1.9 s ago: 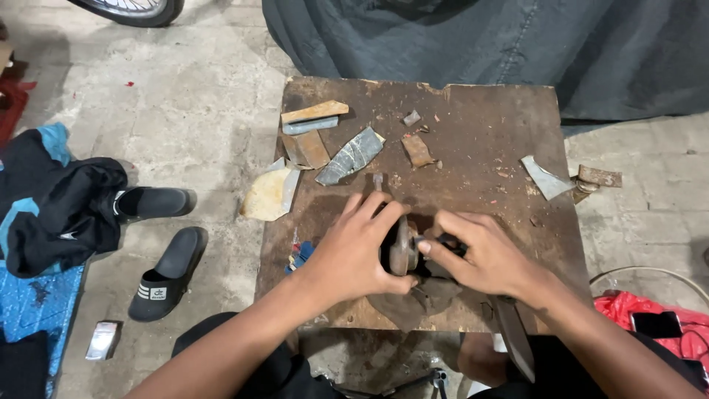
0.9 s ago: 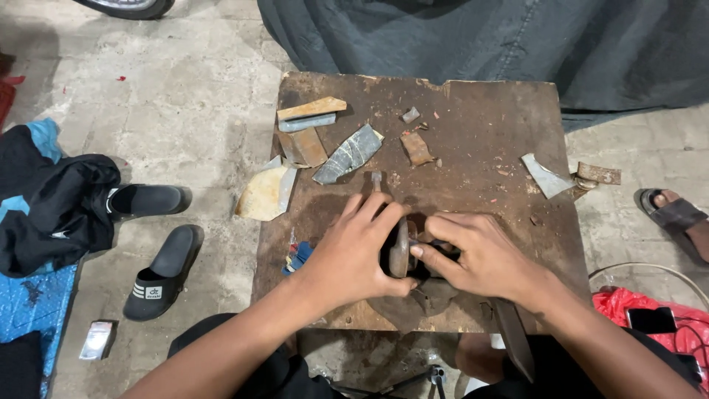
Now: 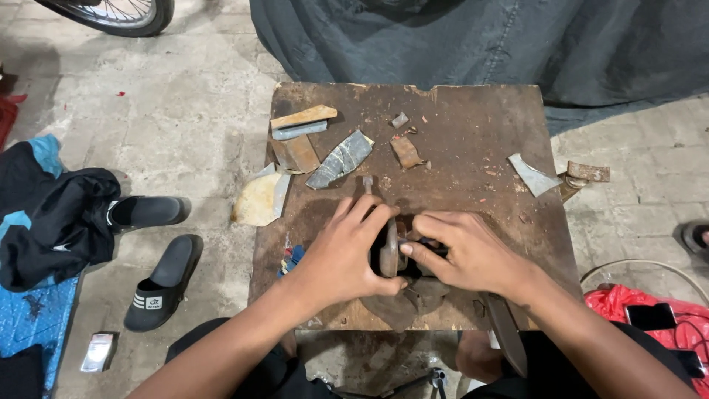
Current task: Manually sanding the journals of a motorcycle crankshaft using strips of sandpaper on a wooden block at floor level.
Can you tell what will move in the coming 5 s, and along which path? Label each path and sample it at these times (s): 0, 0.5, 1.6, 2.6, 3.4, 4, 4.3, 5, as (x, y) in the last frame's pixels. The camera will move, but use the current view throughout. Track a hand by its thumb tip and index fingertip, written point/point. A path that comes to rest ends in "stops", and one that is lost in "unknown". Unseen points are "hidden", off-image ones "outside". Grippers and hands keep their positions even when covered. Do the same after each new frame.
left hand: (396, 283)/(395, 215) (394, 287)/(391, 217) (394, 288)/(391, 224) stops
right hand: (409, 248)/(428, 249) (407, 248)/(428, 251) (407, 250)/(428, 252) (412, 255)/(430, 256) (412, 253)/(423, 255) (407, 244)/(414, 245) (410, 246)/(416, 248) (410, 251)/(413, 240)

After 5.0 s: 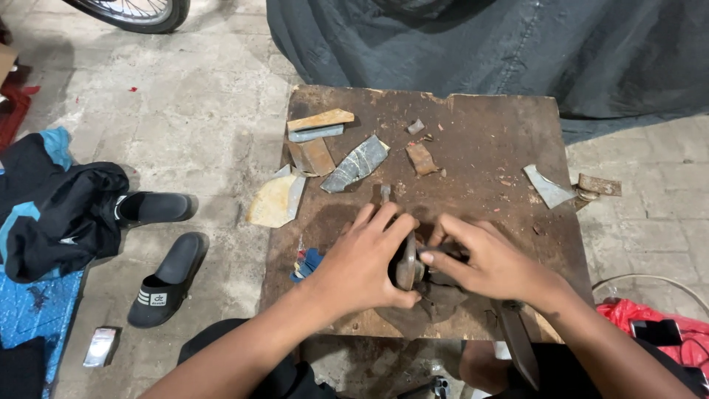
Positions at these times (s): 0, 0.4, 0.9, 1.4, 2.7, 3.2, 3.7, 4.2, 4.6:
metal motorcycle crankshaft: (410, 264) (413, 261) (428, 259) (431, 256) (428, 252) (436, 274) (432, 297) stops
small dark-handled blade tool: (438, 252) (450, 236) (508, 214) (498, 220) hidden (520, 216) (490, 230) hidden hidden
left hand: (409, 295)/(409, 235) (409, 293)/(413, 228) (422, 294)/(420, 222) (424, 292)/(422, 222) (427, 285)/(417, 209) (430, 299)/(423, 223) (462, 288)/(432, 204) (474, 171)/(446, 138) (423, 188)/(390, 134)
right hand: (430, 258)/(433, 247) (438, 243)/(441, 238) (504, 220)/(493, 212) (491, 219)/(481, 223) (468, 295)/(467, 295) (511, 226)/(510, 217) (475, 239)/(472, 233) (522, 228)/(470, 164) (444, 216)/(442, 205)

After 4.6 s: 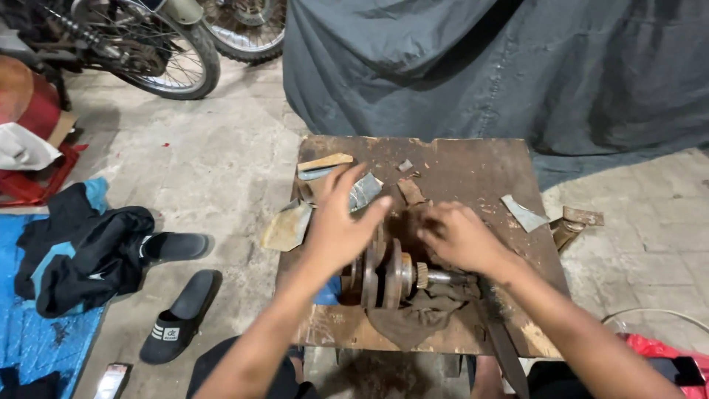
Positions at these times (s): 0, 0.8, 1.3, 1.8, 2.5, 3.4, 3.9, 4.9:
metal motorcycle crankshaft: (395, 275) (395, 275) (395, 275) (395, 275) (395, 275) (389, 260) stops
small dark-handled blade tool: hidden hidden hidden hidden (462, 227) (429, 265) (421, 268) (422, 259)
left hand: (390, 202)/(367, 163) (351, 217)/(347, 193) (393, 174)/(422, 156) (351, 197)/(401, 177) (397, 211)/(396, 187) (395, 275)/(392, 232) (399, 296)/(400, 230) (396, 291)/(396, 234)
right hand: (421, 236)/(420, 227) (440, 242)/(436, 244) (450, 162)/(447, 153) (394, 170)/(395, 184) (435, 230)/(465, 237) (422, 275)/(413, 253) (415, 275)/(409, 258) (415, 264)/(412, 261)

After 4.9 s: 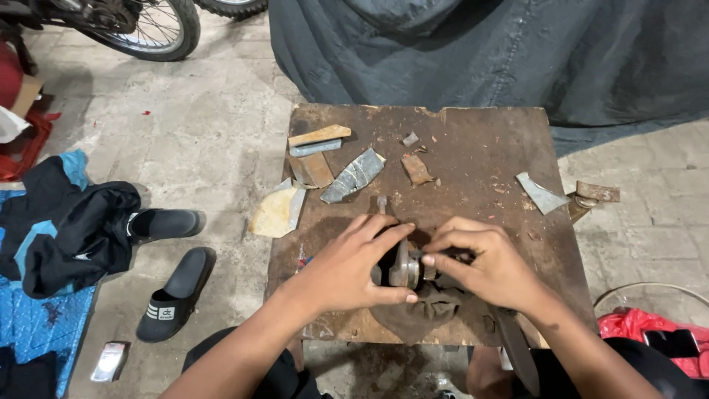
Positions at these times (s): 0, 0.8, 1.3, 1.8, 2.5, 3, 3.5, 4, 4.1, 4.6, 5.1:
right hand: (430, 262)/(427, 259) (436, 255)/(430, 252) (434, 268)/(428, 263) (434, 250)/(429, 247) (430, 265)/(424, 257) (424, 269)/(427, 267) (421, 268)/(426, 270) (419, 268)/(425, 270) (420, 269)/(424, 273) (420, 270)/(427, 275) (422, 271)/(429, 278)

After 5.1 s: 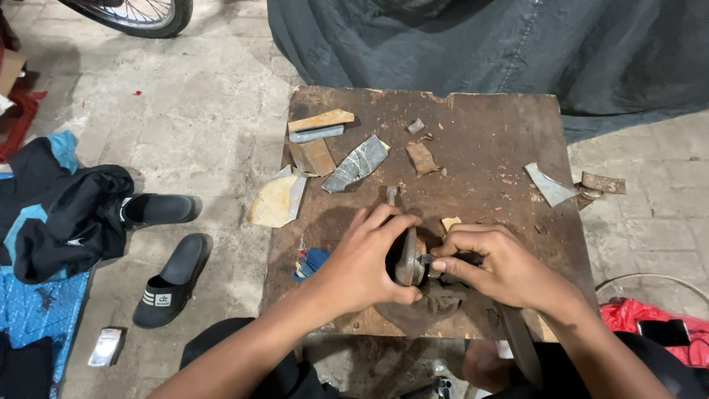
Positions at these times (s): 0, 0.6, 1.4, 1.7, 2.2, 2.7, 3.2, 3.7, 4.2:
right hand: (438, 265)/(445, 272) (434, 263)/(438, 263) (441, 266)/(439, 252) (437, 264)/(444, 262) (438, 258)/(436, 254) (438, 262)/(437, 257) stops

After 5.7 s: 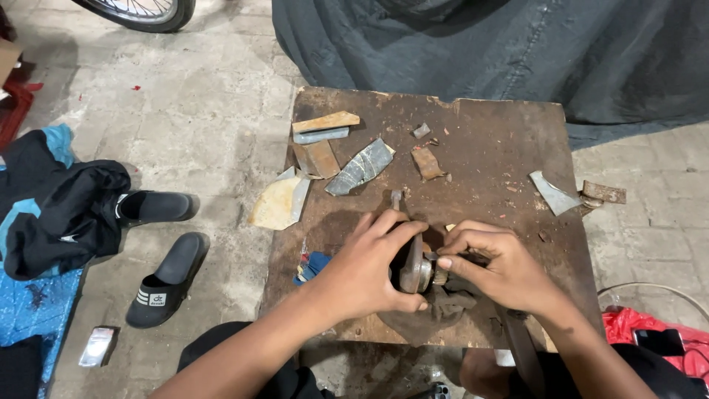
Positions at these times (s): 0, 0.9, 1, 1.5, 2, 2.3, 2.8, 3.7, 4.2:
small dark-handled blade tool: (449, 257) (460, 258) (459, 261) (455, 264) (451, 259) (455, 261) (458, 270) (448, 268) (449, 270)
left hand: (420, 301)/(420, 229) (420, 301)/(421, 228) (426, 303)/(422, 228) (422, 302)/(424, 227) (420, 296)/(422, 228) (423, 298)/(425, 229) (434, 279)/(430, 231) stops

